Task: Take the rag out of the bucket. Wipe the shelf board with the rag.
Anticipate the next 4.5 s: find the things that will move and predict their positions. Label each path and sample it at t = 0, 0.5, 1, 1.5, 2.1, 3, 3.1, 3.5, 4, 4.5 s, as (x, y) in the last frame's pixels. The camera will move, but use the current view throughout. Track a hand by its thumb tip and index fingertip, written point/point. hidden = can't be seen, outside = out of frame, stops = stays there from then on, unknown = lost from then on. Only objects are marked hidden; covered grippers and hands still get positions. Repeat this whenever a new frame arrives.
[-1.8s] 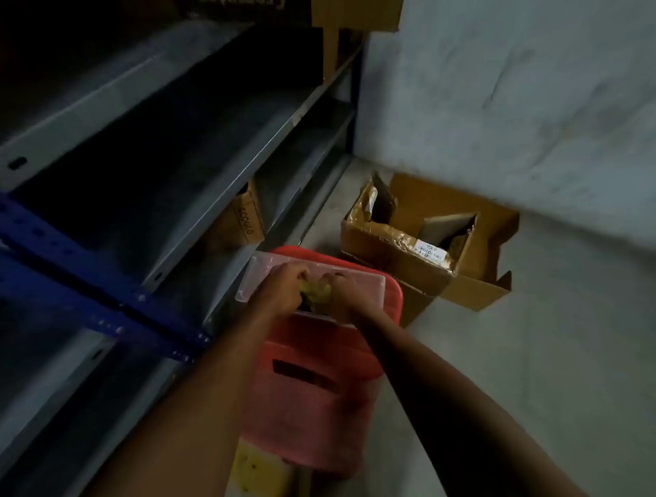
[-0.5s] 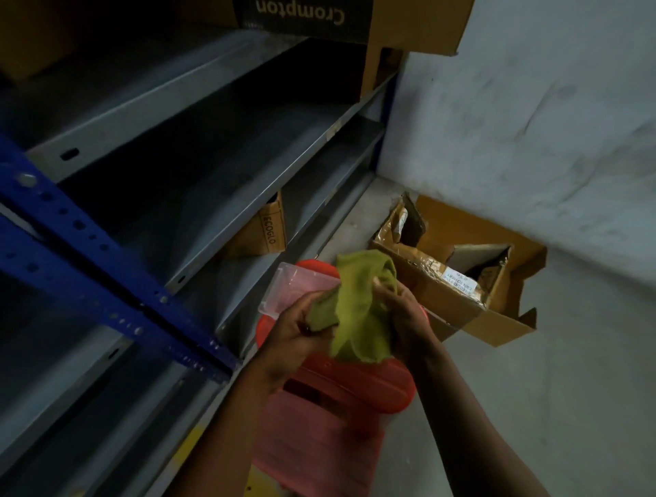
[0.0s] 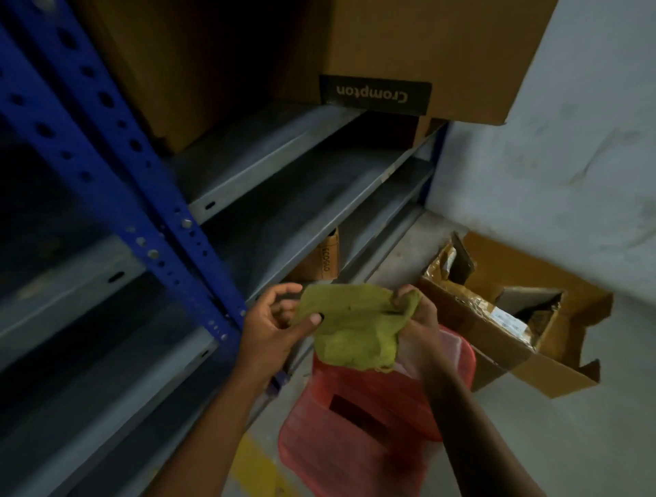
green cloth rag: (356, 325) (295, 308) (149, 275) outside (79, 213) (69, 210) (43, 211) (26, 216) (29, 242) (21, 237)
left hand: (320, 316)/(304, 290) (54, 321)/(43, 290) (44, 342)/(33, 313) unknown
right hand: (381, 307)/(378, 303) (310, 289)/(300, 276) (173, 260)/(162, 242) outside (85, 249)/(84, 249) (49, 232)/(42, 199) outside/(23, 199) (51, 227)/(24, 208) (76, 251)/(13, 236) (50, 258)/outside

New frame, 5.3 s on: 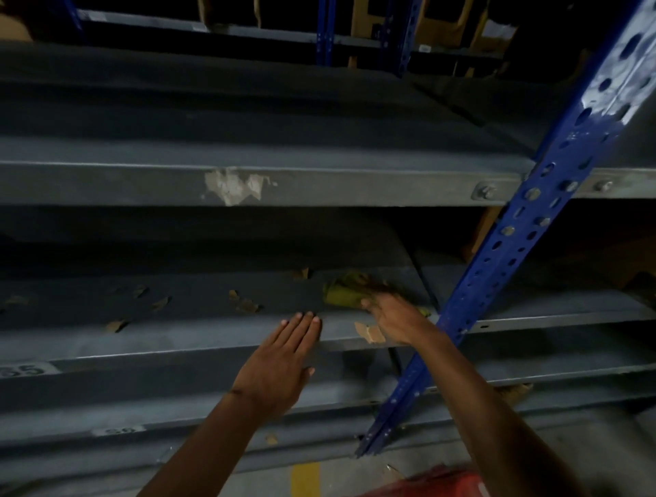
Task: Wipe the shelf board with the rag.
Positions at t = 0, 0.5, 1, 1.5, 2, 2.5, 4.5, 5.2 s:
green cloth rag: (357, 293) (333, 270) (343, 301) (328, 281) (306, 300) (318, 298) (248, 275) (237, 321)
left hand: (315, 361)/(315, 314) (292, 378)/(295, 324) (285, 371)/(293, 322) (251, 376)/(276, 335) (231, 387)/(252, 349) (229, 389)/(251, 349) (157, 385)/(176, 343) (150, 387)/(175, 344)
right hand: (362, 299)/(355, 281) (344, 275)/(342, 261) (342, 291)/(342, 291) (325, 282)/(321, 264) (308, 287)/(309, 279) (322, 287)/(323, 278) (247, 276)/(250, 263) (242, 310)/(240, 309)

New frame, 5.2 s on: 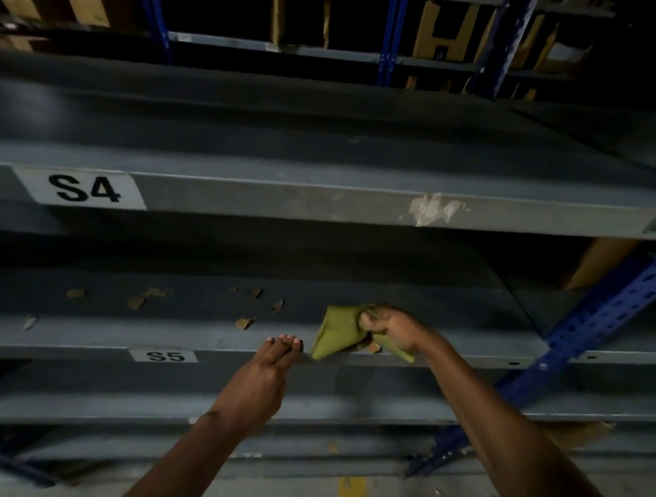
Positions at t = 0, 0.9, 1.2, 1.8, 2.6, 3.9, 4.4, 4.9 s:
green cloth rag: (351, 329) (343, 313) (342, 318) (349, 296) (315, 311) (289, 306) (287, 312) (283, 306)
left hand: (276, 383)/(298, 346) (211, 375)/(225, 337) (174, 358)/(167, 326) (171, 365)/(169, 326) (165, 355)/(171, 327) (166, 360)/(158, 318) (168, 359)/(163, 318) (165, 360)/(165, 319)
right hand: (357, 319)/(352, 317) (332, 327)/(333, 292) (326, 319)/(329, 307) (352, 294)/(355, 280) (284, 319)/(302, 276) (258, 317)/(251, 286) (254, 313)/(260, 284) (266, 303)/(255, 277)

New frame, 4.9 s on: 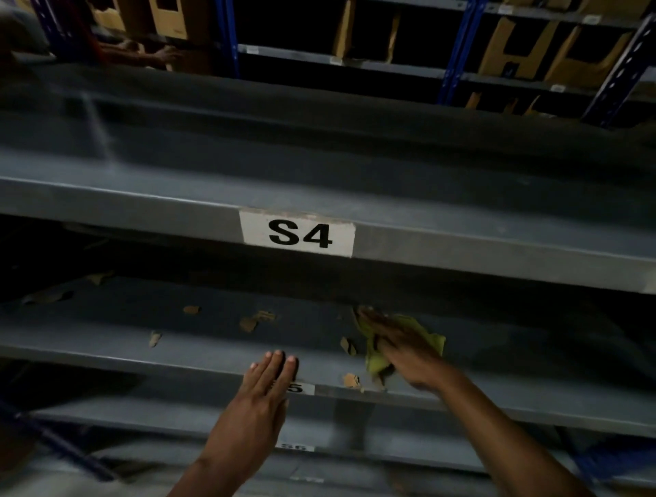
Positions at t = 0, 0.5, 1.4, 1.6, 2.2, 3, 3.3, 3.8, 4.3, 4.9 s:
green cloth rag: (397, 342) (362, 342) (376, 345) (372, 332) (342, 329) (300, 346) (301, 359) (309, 337) (260, 350) (245, 324)
left hand: (289, 393)/(291, 350) (288, 398)/(291, 352) (260, 393)/(264, 361) (212, 388)/(220, 356) (176, 386)/(190, 351) (166, 426)/(194, 359) (168, 405)/(196, 354) (153, 423)/(189, 355) (144, 430)/(183, 361) (102, 392)/(107, 338)
right hand: (378, 337)/(365, 308) (345, 347)/(320, 319) (363, 344)/(345, 310) (355, 321)/(344, 293) (329, 319)/(319, 292) (287, 348)/(265, 316) (284, 360)/(264, 326) (290, 333)/(279, 299) (241, 353)/(226, 313) (222, 323)/(214, 286)

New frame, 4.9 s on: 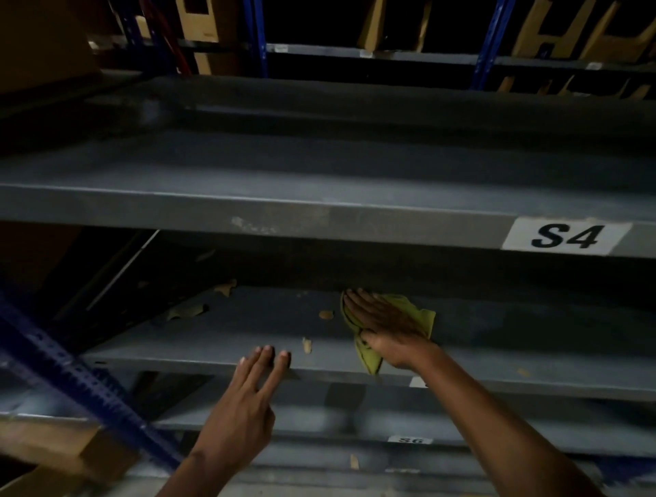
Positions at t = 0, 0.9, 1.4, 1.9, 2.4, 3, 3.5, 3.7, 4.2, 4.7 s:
green cloth rag: (386, 326) (334, 355) (313, 342) (294, 305) (278, 312) (240, 309) (238, 320) (232, 325) (274, 362) (302, 365)
left hand: (272, 400)/(279, 348) (229, 397)/(253, 346) (192, 401)/(215, 346) (191, 394)/(207, 344) (184, 398)/(210, 347) (179, 403)/(214, 351) (162, 433)/(180, 359) (157, 426)/(172, 356) (165, 406)/(179, 347) (172, 403)/(194, 343)
right hand: (362, 326)/(348, 290) (313, 370)/(287, 326) (294, 347)/(272, 311) (265, 303)/(263, 267) (247, 305)/(247, 276) (208, 302)/(206, 276) (222, 314)/(206, 291) (212, 324)/(195, 308) (258, 364)/(229, 352) (285, 364)/(257, 353)

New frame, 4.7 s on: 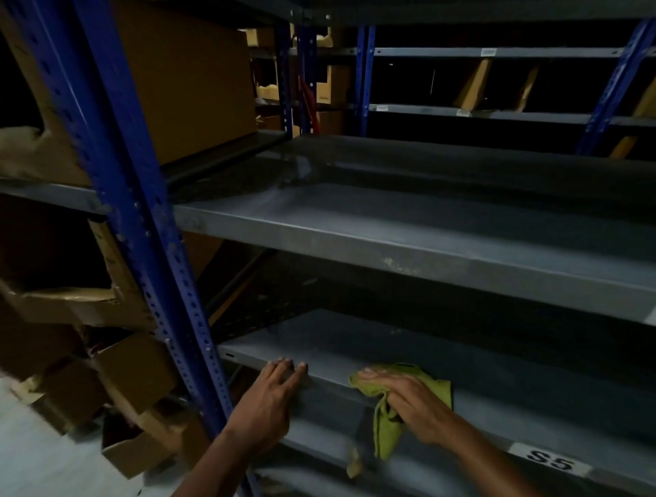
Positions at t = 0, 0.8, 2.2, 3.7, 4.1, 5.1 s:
green cloth rag: (400, 398) (403, 389) (369, 374) (330, 335) (330, 355) (323, 342)
left hand: (280, 404)/(305, 355) (286, 395)/(306, 352) (282, 406)/(305, 363) (343, 337)/(329, 312) (335, 346)/(329, 319) (355, 339)/(337, 316)
right hand: (384, 393)/(359, 376) (381, 382)/(363, 351) (339, 369)/(338, 333) (329, 386)/(344, 335) (376, 411)/(372, 364) (457, 414)/(446, 395)

